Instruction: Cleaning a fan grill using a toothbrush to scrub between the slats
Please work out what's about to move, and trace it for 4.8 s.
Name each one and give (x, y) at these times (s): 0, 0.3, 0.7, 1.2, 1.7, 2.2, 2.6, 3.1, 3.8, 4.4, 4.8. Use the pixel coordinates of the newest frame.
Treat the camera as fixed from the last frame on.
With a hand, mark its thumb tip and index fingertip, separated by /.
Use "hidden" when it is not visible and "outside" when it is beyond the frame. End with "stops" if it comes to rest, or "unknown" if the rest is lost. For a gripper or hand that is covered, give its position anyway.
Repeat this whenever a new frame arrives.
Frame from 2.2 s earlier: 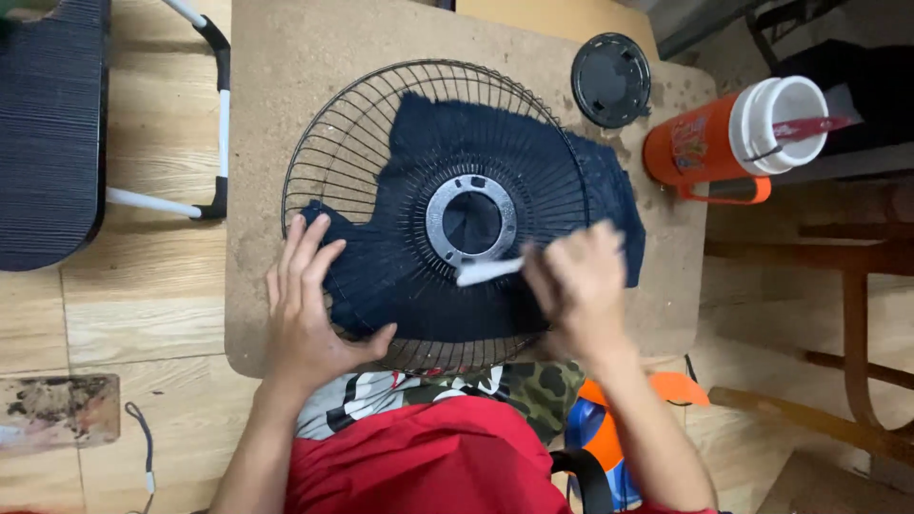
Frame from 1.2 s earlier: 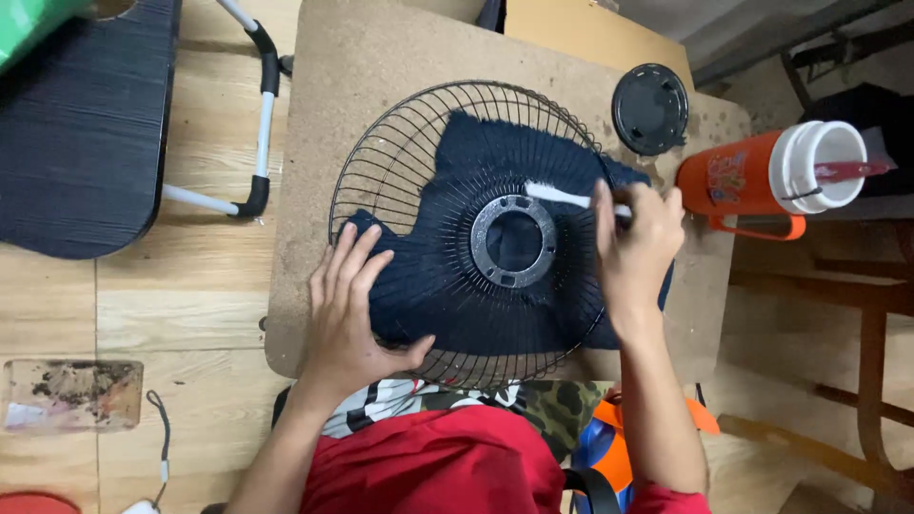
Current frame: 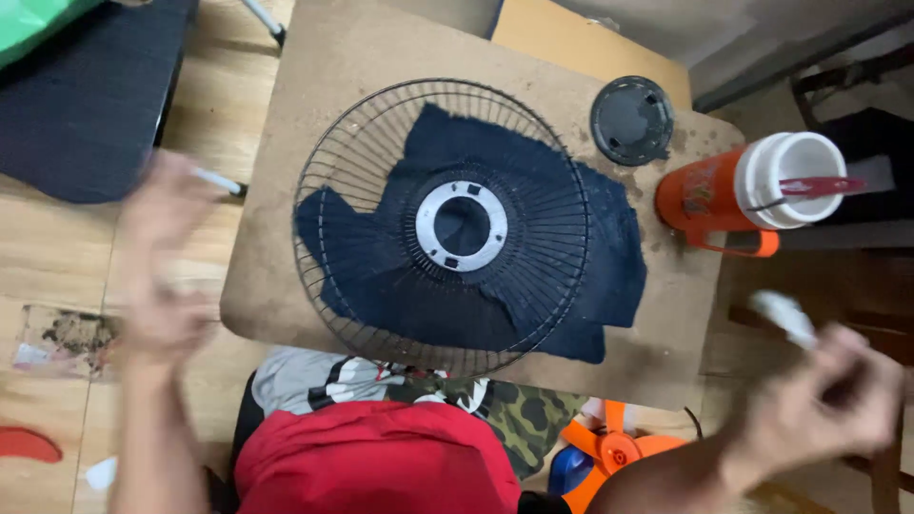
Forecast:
white toothbrush: (804, 334) (869, 453) (625, 380) (560, 366) (568, 370) (575, 374) (606, 305) (616, 303) (664, 368) (640, 337) (686, 333)
right hand: (839, 336)/(824, 338) outside/(866, 448) (655, 373)/(641, 389) (581, 360)/(580, 372) (584, 363)/(582, 372) (596, 367)/(592, 384) (620, 297)/(631, 315) (633, 296)/(643, 318) (697, 364)/(693, 384) (660, 328)/(666, 344) (720, 330)/(715, 338)

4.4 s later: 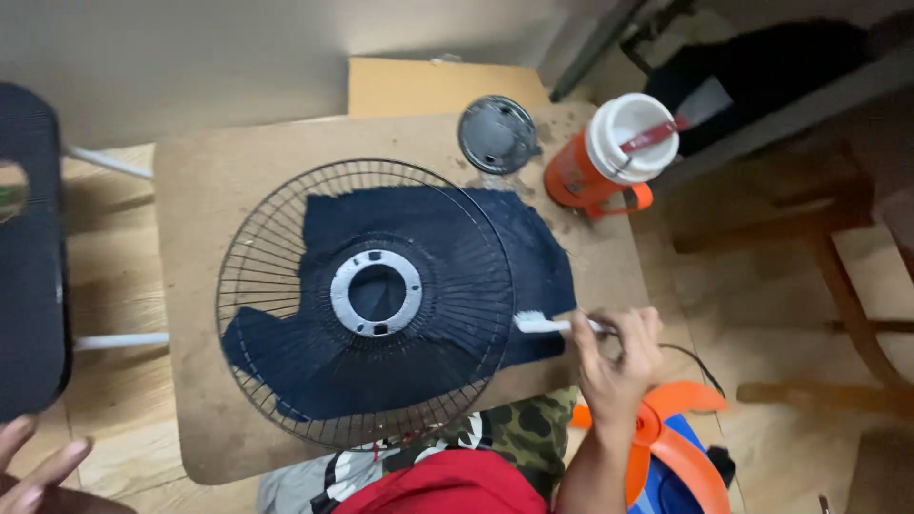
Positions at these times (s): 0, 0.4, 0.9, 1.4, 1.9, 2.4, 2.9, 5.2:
black wire fan grill: (373, 294) (373, 294) (373, 294) (373, 294) (367, 285) (369, 288) (360, 315) (349, 301)
white toothbrush: (563, 326) (591, 310) (657, 126) (619, 200) (487, 275) (483, 314) (457, 343) hidden
right hand: (575, 311)/(586, 323) (616, 296)/(617, 303) (672, 111)/(682, 108) (633, 213)/(640, 207) (491, 291)/(518, 306) (491, 315)/(495, 324) (481, 329)/(490, 335) unknown

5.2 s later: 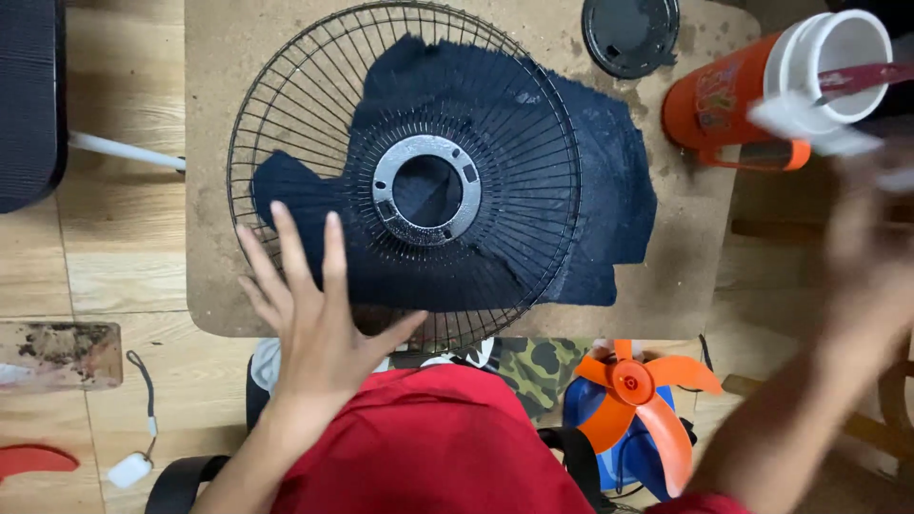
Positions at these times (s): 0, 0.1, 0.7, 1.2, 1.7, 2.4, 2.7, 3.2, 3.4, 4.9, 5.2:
black wire fan grill: (421, 187) (423, 188) (423, 187) (422, 225) (420, 239) (438, 225) (438, 245) (439, 235) (438, 234) (439, 240) (439, 228)
white toothbrush: hidden (646, 213) (577, 264) (575, 240) (499, 295) (487, 272) (504, 228) (459, 231) (502, 190) (474, 177) (546, 191)
left hand: (426, 315)/(333, 215) (416, 313)/(319, 209) (412, 300)/(313, 203) (375, 352)/(334, 225) (341, 352)/(338, 212) (370, 340)/(351, 209) (371, 349)/(340, 210) (373, 346)/(341, 204) (373, 343)/(340, 204) (370, 343)/(341, 206) (373, 335)/(340, 201)

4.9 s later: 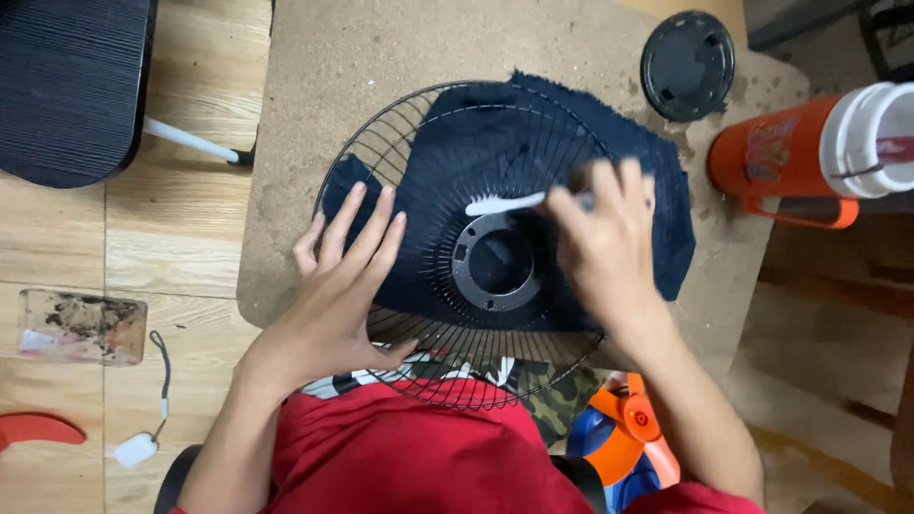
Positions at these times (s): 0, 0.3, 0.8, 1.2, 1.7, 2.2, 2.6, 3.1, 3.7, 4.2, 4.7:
black wire fan grill: (494, 257) (496, 245) (511, 232) (514, 231) (515, 234) (516, 227) stops
white toothbrush: (534, 200) (602, 220) outside (795, 199) (611, 261) (625, 277) (591, 289) (633, 279) (643, 280) (598, 320) (602, 310)
left hand: (414, 351)/(408, 216) (417, 343)/(408, 212) (437, 309)/(420, 213) (426, 295)/(410, 222) (436, 302)/(425, 224) (436, 297)/(425, 224) stops
right hand: (571, 194)/(560, 197) (620, 226)/(622, 228) outside unknown

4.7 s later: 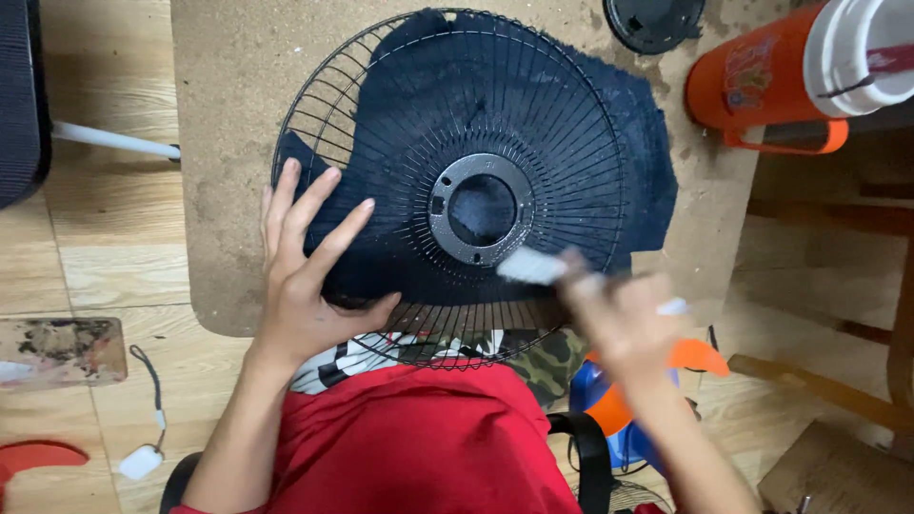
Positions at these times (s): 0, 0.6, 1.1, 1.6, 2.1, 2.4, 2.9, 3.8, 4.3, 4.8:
white toothbrush: (578, 281) (622, 238) (569, 279) (574, 292) (820, 175) outside (826, 113) (519, 298) (528, 313) (519, 324)
right hand: (587, 255)/(587, 261) (615, 251)/(589, 225) (608, 257)/(568, 242) (595, 256)/(587, 249) (817, 238)/(825, 182) outside (765, 166)/(791, 202) (536, 325)/(528, 298) (550, 340)/(539, 320) (541, 357)/(532, 330)

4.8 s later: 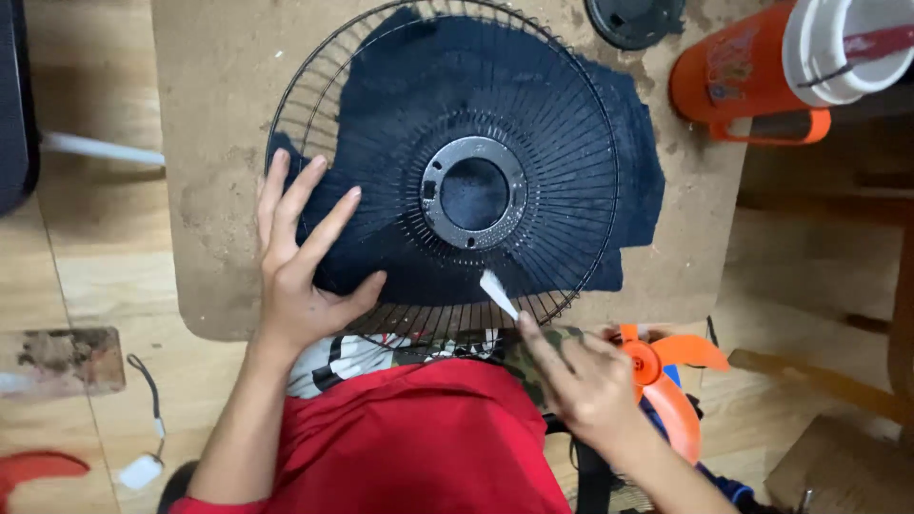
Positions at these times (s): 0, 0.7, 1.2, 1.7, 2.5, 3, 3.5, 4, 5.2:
black wire fan grill: (467, 188) (473, 190) (496, 176) (504, 172) (494, 175) (495, 166) (491, 174) (493, 164) (487, 170)
white toothbrush: (514, 313) (518, 287) (521, 271) (513, 248) (530, 272) (524, 269) (621, 180) (600, 247) (635, 237)
left hand: (384, 264)/(358, 195) (393, 268)/(366, 205) (442, 282)/(400, 221) (456, 300)/(405, 218) (451, 314)/(396, 225) (486, 311)/(415, 240) (511, 402)/(490, 314) (450, 326)/(372, 206) (471, 329)/(379, 231)

